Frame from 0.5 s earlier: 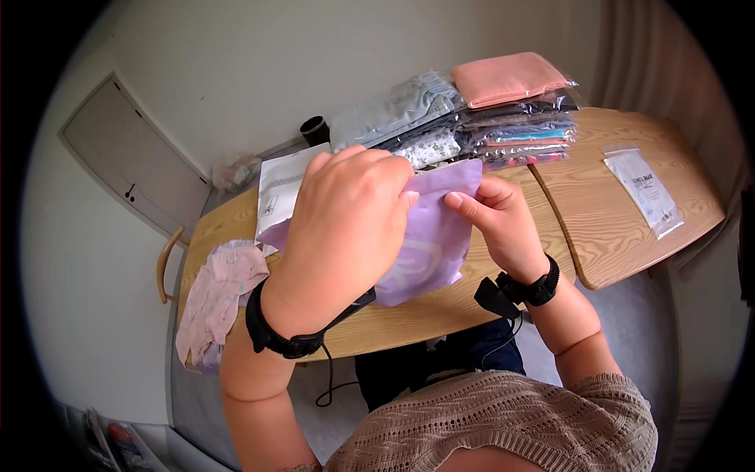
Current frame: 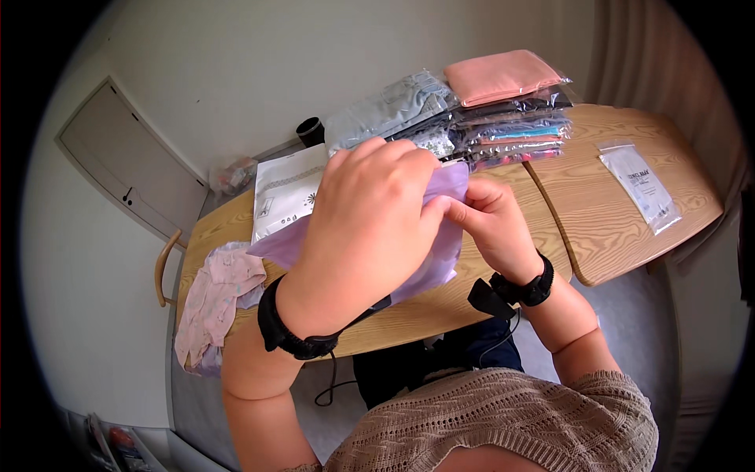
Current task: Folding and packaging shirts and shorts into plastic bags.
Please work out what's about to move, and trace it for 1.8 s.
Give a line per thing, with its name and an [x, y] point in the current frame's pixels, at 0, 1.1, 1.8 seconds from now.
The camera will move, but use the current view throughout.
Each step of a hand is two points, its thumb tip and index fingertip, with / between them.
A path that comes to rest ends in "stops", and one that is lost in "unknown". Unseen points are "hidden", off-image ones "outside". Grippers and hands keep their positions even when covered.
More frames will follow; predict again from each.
purple plastic bag with tree logo: [425, 254] [357, 225] [293, 212]
left hand: [434, 196]/[421, 176] [327, 125]/[292, 83] [276, 297]/[267, 282]
right hand: [437, 202]/[427, 199] [436, 269]/[434, 251] [374, 259]/[373, 234]

